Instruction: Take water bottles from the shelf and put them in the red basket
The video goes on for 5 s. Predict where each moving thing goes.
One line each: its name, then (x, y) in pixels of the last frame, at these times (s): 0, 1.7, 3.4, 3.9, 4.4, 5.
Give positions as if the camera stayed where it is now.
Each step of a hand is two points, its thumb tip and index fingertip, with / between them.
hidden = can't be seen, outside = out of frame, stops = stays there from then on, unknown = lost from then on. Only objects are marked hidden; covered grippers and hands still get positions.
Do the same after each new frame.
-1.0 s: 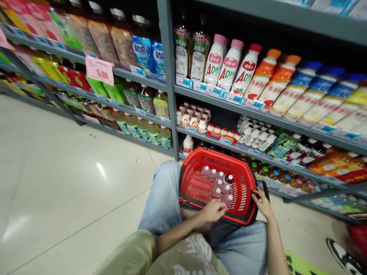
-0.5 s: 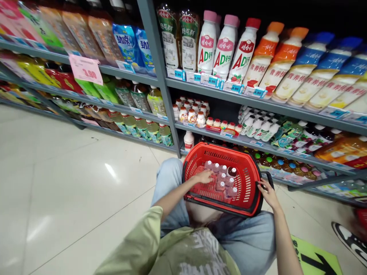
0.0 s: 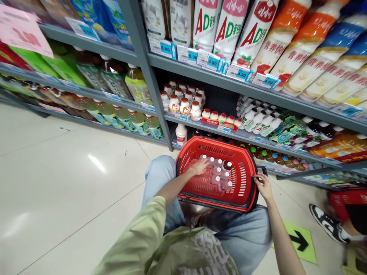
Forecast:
clear water bottle with blue label: (216, 180) (216, 180) hidden (219, 163) (220, 177) (222, 186)

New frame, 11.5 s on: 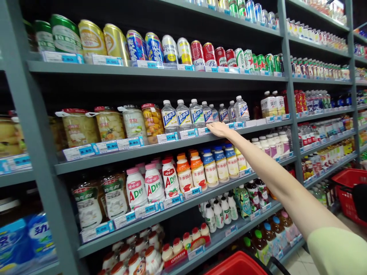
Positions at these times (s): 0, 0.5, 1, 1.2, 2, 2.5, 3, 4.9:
right hand: (207, 125)/(209, 131) (225, 186)/(217, 180) outside outside outside outside outside outside

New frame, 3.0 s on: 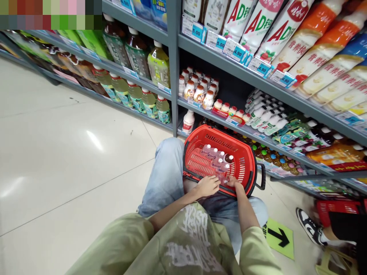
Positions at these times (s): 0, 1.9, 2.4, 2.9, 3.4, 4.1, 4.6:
clear water bottle with blue label: (226, 180) (230, 176) (228, 183) (227, 179) (220, 165) (213, 163) (222, 166)
left hand: (218, 186)/(218, 186) (217, 182)/(218, 169) (218, 201)/(219, 186) (219, 199)/(218, 179) (203, 164)/(210, 173) (198, 160)/(208, 164) (217, 183)/(215, 164)
right hand: (225, 184)/(225, 180) (248, 168)/(247, 168) (237, 164)/(238, 169) (236, 159)/(239, 167) (232, 153)/(233, 157) (227, 152)/(228, 156) (232, 154)/(229, 154)

